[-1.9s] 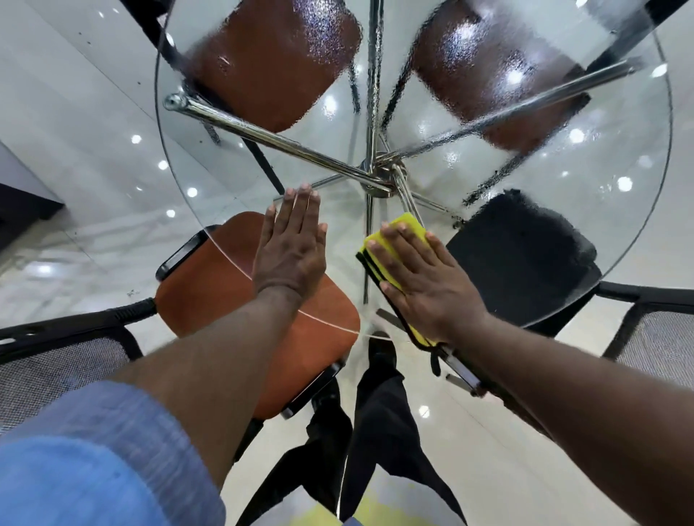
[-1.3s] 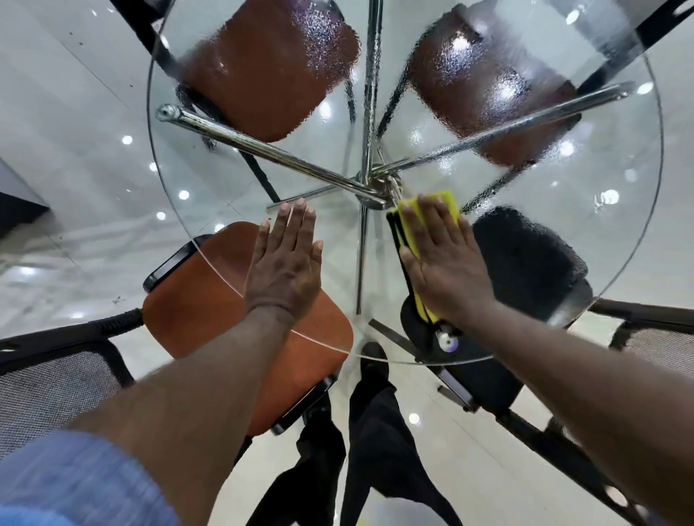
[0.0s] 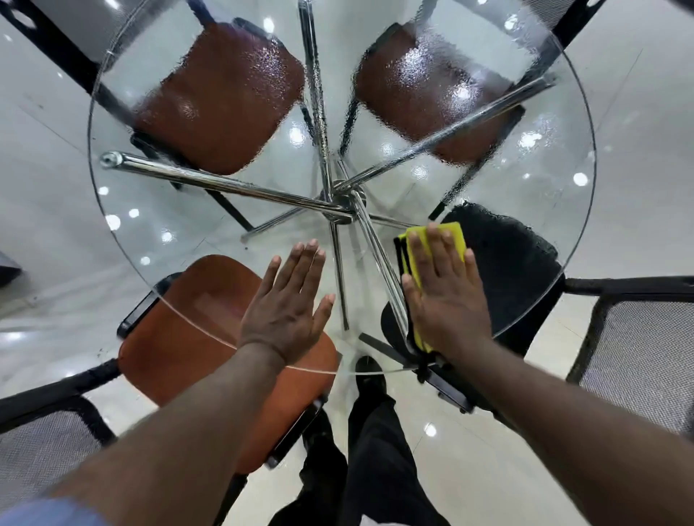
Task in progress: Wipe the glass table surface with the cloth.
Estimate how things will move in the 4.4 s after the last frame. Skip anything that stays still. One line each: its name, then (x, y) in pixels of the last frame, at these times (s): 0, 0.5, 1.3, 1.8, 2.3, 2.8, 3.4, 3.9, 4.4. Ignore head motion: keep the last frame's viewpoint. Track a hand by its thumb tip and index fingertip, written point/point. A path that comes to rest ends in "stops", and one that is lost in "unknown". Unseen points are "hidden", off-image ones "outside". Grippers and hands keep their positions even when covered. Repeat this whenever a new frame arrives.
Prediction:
yellow cloth with black trim: (434, 284) (461, 266) (412, 303) (454, 298) (474, 266) (455, 233) (487, 214) (480, 232) (513, 272)
left hand: (324, 295)/(313, 249) (321, 294)/(314, 250) (322, 294)/(313, 250) (323, 293)/(313, 249) (322, 294)/(315, 249) (328, 296)/(317, 250) (402, 294)/(398, 244) stops
right hand: (402, 278)/(413, 233) (437, 252)/(451, 211) (387, 299)/(396, 254) (421, 282)/(445, 243) (451, 251)/(471, 214) (441, 232)/(449, 194) (472, 212)/(481, 177) (458, 227)/(457, 190) (493, 254)/(513, 217)

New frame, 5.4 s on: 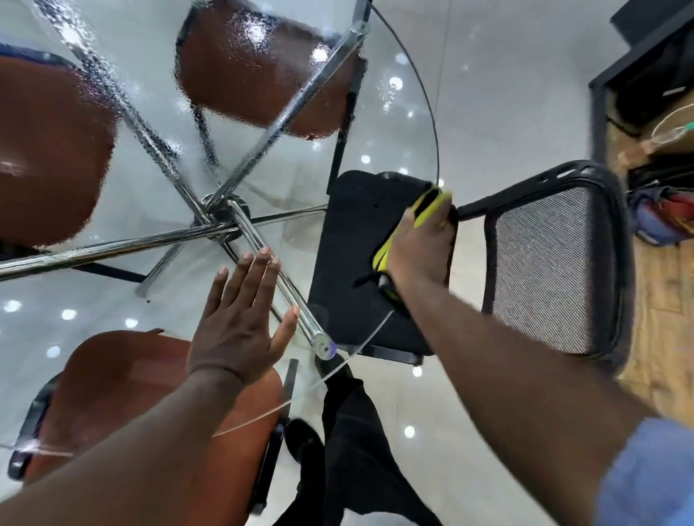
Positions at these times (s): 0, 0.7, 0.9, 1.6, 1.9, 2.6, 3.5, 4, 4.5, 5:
yellow cloth with black trim: (411, 233) (405, 258) (422, 203) (397, 197) (309, 212) (230, 194) (287, 222) (271, 179) (223, 186) (229, 208)
left hand: (289, 308)/(267, 259) (290, 307)/(268, 259) (290, 308)/(269, 259) (288, 309)/(265, 260) (289, 307)/(265, 259) (236, 321)/(187, 291) stops
right hand: (410, 214)/(449, 202) (403, 242)/(444, 235) (424, 181)/(457, 167) (370, 192)/(390, 154) (292, 226)/(269, 184) (215, 197)/(189, 160) (263, 236)/(248, 188) (245, 194)/(236, 147) (205, 195)/(174, 154) (195, 214)/(166, 172)

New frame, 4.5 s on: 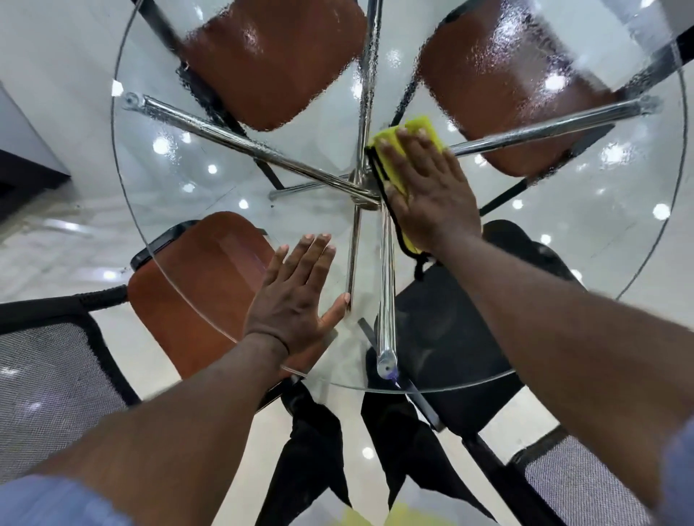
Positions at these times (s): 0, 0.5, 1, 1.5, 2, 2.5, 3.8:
yellow cloth with black trim: (412, 182) (403, 204) (331, 215) (243, 247) (169, 242) (128, 168) (270, 151)
left hand: (341, 293)/(325, 244) (341, 293)/(325, 244) (274, 301)/(231, 256) (218, 315)/(157, 274) (152, 299)/(124, 274) (107, 265)/(82, 246) (204, 211)/(147, 194)
right hand: (393, 181)/(395, 133) (375, 192)/(380, 144) (316, 219)/(295, 183) (233, 252)/(207, 215) (149, 256)/(127, 210) (111, 193)/(92, 144) (258, 163)/(227, 127)

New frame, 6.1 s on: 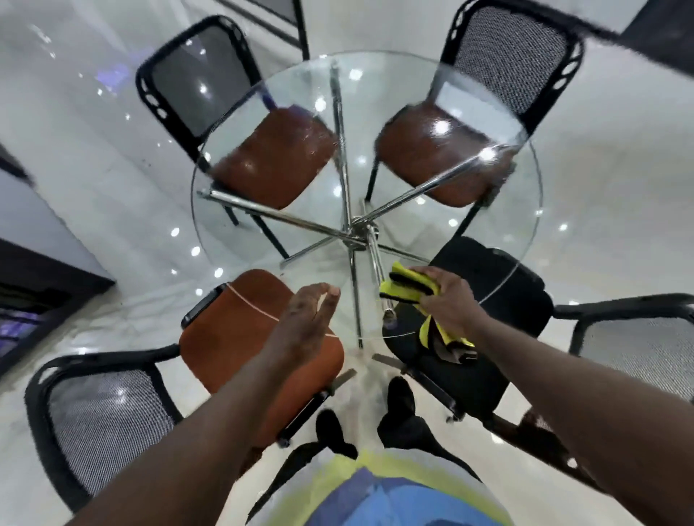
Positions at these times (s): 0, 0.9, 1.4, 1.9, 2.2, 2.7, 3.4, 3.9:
yellow cloth with black trim: (425, 307) outside hidden hidden outside outside outside outside
left hand: (347, 290)/(339, 298) outside unknown

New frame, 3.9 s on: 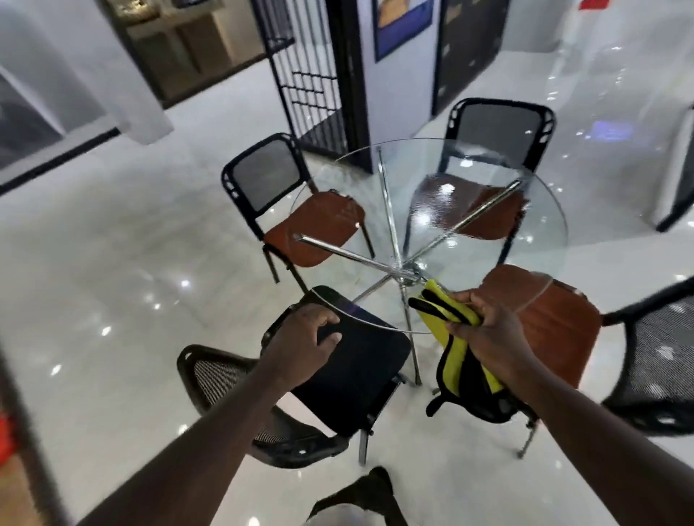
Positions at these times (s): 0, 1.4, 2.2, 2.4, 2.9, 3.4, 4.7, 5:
yellow cloth with black trim: (460, 347) (423, 312) (420, 301) (400, 275) (421, 296) (425, 290) (415, 283) (395, 243)
left hand: (338, 335)/(337, 322) (352, 281)/(342, 266) (355, 277)/(344, 267) (356, 278)/(342, 269) (362, 272)/(349, 259) stops
right hand: (452, 329)/(449, 304) (421, 327)/(402, 311) (408, 309)/(401, 285) (387, 277)/(382, 259) (403, 298)/(397, 276) (409, 292)/(410, 269) (402, 291)/(395, 268) (383, 240)/(383, 222)

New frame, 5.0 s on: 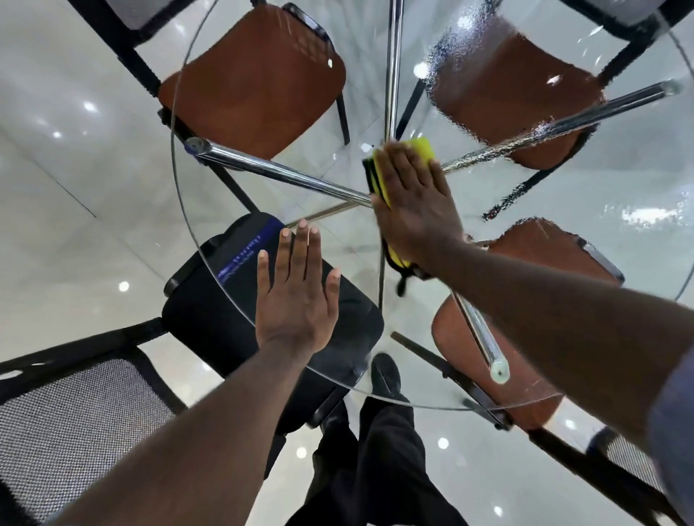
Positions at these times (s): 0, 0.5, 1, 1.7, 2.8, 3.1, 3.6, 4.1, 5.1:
yellow cloth with black trim: (403, 206) (493, 289) (502, 240) (561, 289) (492, 219) (526, 320) (496, 279) (456, 216) (574, 309)
left hand: (329, 268)/(305, 230) (330, 268)/(304, 228) (333, 270)/(309, 232) (384, 298)/(375, 253) stops
right hand: (380, 196)/(387, 151) (456, 265)/(486, 226) (481, 220)/(494, 178) (530, 275)/(553, 235) (470, 210)/(477, 169) (485, 290)/(509, 249) (474, 268)/(477, 226) (429, 221)/(426, 186) (544, 283)/(563, 243)

